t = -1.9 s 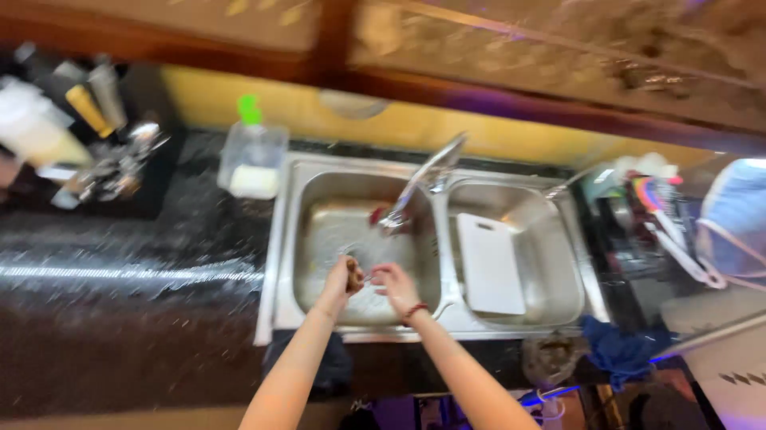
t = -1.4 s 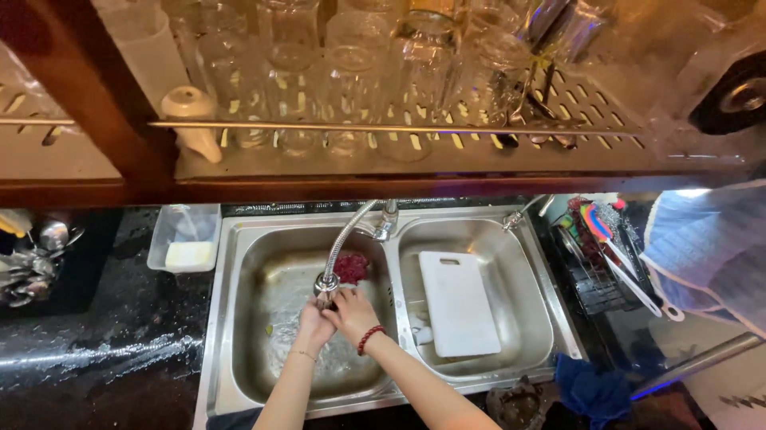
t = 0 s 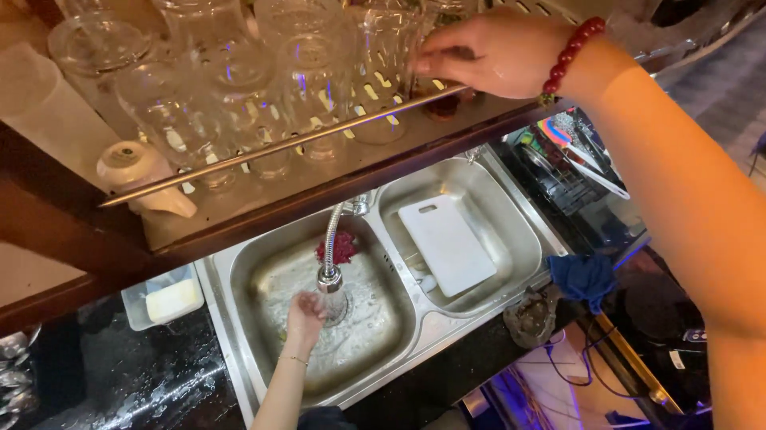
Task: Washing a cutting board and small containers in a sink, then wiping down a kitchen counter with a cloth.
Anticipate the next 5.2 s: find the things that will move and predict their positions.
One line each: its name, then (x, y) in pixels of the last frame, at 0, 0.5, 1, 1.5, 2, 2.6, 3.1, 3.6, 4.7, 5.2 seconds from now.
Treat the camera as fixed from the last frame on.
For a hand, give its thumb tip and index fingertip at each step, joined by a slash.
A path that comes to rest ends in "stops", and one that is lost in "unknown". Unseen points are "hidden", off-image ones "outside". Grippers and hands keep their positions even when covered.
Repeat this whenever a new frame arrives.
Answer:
small brown cup: (438, 91) (450, 97) (462, 104) (475, 112) stops
white cutting board: (446, 245) (446, 245) (446, 245) (446, 245) (446, 245) (454, 230) (443, 240) (459, 258) (471, 242) (463, 230)
flexible chrome faucet sprayer: (329, 278) (350, 266) (430, 262) (435, 256) (476, 197) (479, 203) stops
left hand: (301, 291)/(308, 295) (360, 262)/(356, 248) (412, 266)/(421, 242) (342, 263)/(343, 249) (455, 255)/(447, 240) (449, 222)/(443, 216) (427, 228)/(418, 226) (428, 234)/(427, 246) (428, 228)/(429, 227) (432, 225)/(438, 224)
right hand: (427, 78)/(421, 76) (482, 230)/(479, 214) (421, 276)/(419, 250) (420, 266)/(424, 259) (460, 172)/(471, 177) (446, 240)/(451, 221) (475, 222)/(476, 227) (492, 235)/(492, 248) (498, 255)/(497, 250) (456, 223)/(447, 226)

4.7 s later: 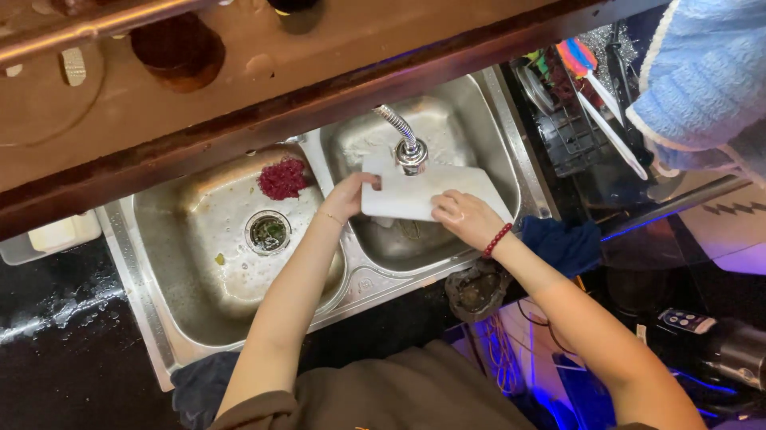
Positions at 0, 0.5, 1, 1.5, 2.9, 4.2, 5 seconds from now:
white cutting board: (431, 191) (427, 172) (418, 169) (390, 201) (369, 217) (197, 310) outside
dark grey cloth: (203, 387) (203, 387) (203, 387) (203, 387) (203, 387) (194, 415) outside
left hand: (376, 172)/(382, 169) (378, 169)/(387, 168) (386, 171)/(385, 161) (304, 186)/(325, 191) (339, 227)/(337, 215) outside outside
right hand: (444, 218)/(442, 213) (411, 167)/(403, 169) (423, 206)/(426, 185) (451, 174)/(451, 178) (445, 255)/(436, 227) (225, 318)/(241, 301) outside

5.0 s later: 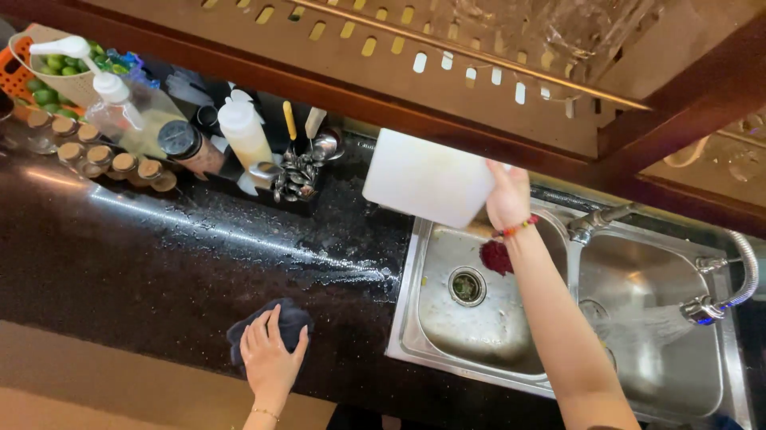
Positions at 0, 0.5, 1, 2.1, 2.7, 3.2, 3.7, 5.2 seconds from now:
white cutting board: (431, 178) (379, 147) (480, 184) (429, 87) (442, 74) (442, 160) stops
dark grey cloth: (270, 333) (267, 332) (262, 333) (259, 346) (263, 344) (260, 343) hidden hidden
yellow-handled scissors: hidden (594, 336) (594, 336) (594, 336) (594, 336) (594, 336) (600, 327) (697, 354)
left hand: (303, 329)/(274, 308) (298, 328)/(270, 308) (291, 323)/(265, 303) (289, 337)/(266, 316) (294, 338)/(270, 317) (294, 332)/(272, 312) unknown
right hand: (490, 159)/(489, 146) (489, 137)/(476, 126) (553, 163)/(566, 152) (495, 178)/(507, 164) (470, 143)/(487, 124) (422, 141)/(441, 124) (578, 331)/(585, 329) (678, 366)/(678, 382)

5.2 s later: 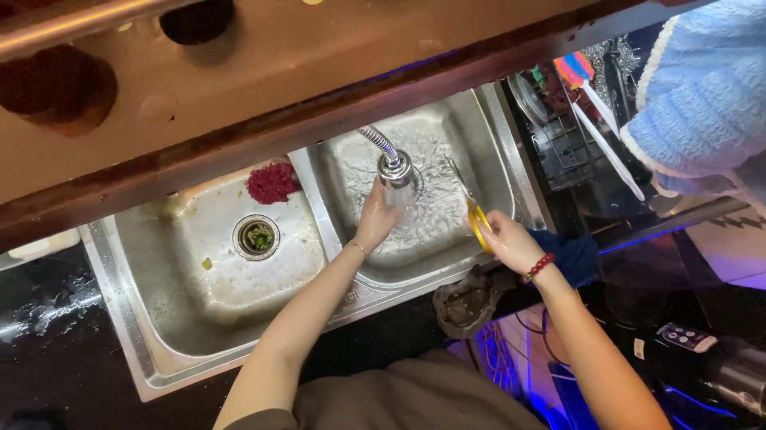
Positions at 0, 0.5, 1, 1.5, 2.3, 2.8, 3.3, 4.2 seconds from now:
yellow-handled scissors: (472, 208) (456, 222) (447, 221) (432, 230) (348, 284) (249, 311) outside outside
clear plastic measuring cup: (397, 193) (397, 200) (399, 202) (376, 240) (198, 318) (160, 369) outside outside
left hand: (401, 207)/(385, 169) (389, 169)/(414, 184) (408, 215)/(390, 179) (392, 216)/(385, 224) (216, 326)/(191, 301) (165, 380)/(147, 356) outside outside
right hand: (467, 226)/(485, 236) (458, 226)/(465, 248) (445, 231)/(464, 250) (423, 222)/(430, 243) (359, 301)/(380, 281) (242, 314)/(261, 297) outside outside

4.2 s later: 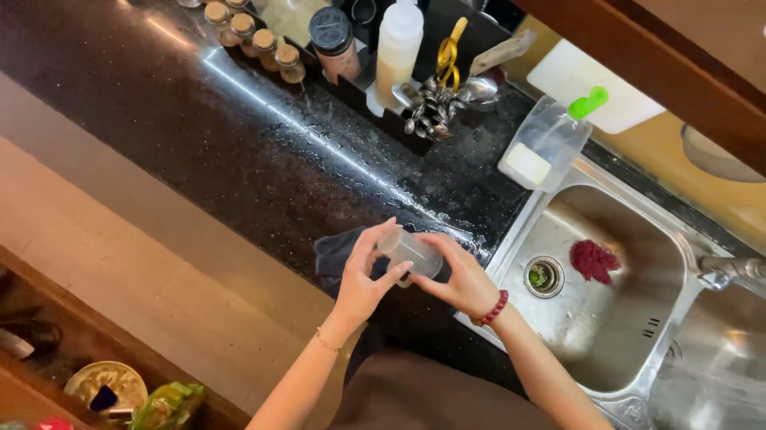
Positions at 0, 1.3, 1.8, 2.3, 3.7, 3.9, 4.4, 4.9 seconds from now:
clear plastic measuring cup: (409, 253) outside hidden hidden hidden hidden hidden hidden
small white pitcher: hidden hidden hidden hidden (704, 385) (712, 385) (702, 388) (682, 379)
right hand: (418, 280)/(422, 236) outside unknown

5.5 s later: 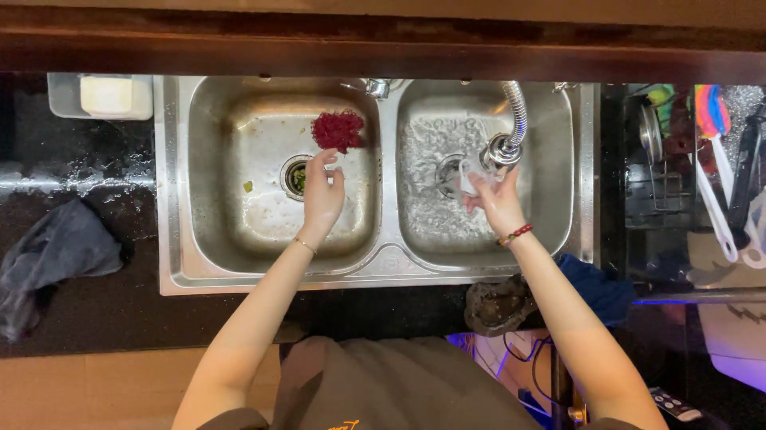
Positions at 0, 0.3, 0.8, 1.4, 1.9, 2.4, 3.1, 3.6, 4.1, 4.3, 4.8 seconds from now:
small white pitcher: (474, 179) (481, 176) (468, 182) (403, 217) (413, 236) (420, 242) (425, 248) (495, 265) hidden outside outside
sink strainer with green scraps: (299, 177) (299, 177) (299, 177) (299, 177) (299, 177) (299, 177) (298, 180) (308, 210) (309, 221) stops
chrome faucet lever: (369, 87) (369, 87) (368, 82) (346, 89) stops
left hand: (342, 168)/(339, 148) (339, 103)/(319, 78) (354, 101)/(344, 56) (320, 208)/(316, 198) (327, 185)/(295, 166) (310, 208)/(298, 185) (293, 199)/(296, 197) (299, 228)/(306, 226) (306, 235)/(307, 233) stops
right hand: (473, 178)/(490, 167) (473, 189)/(481, 173) (465, 187)/(487, 172) (404, 233)/(399, 211) (411, 247)/(409, 223) (417, 255)/(416, 230) (418, 260)/(419, 235) (504, 283)/(508, 231) unknown

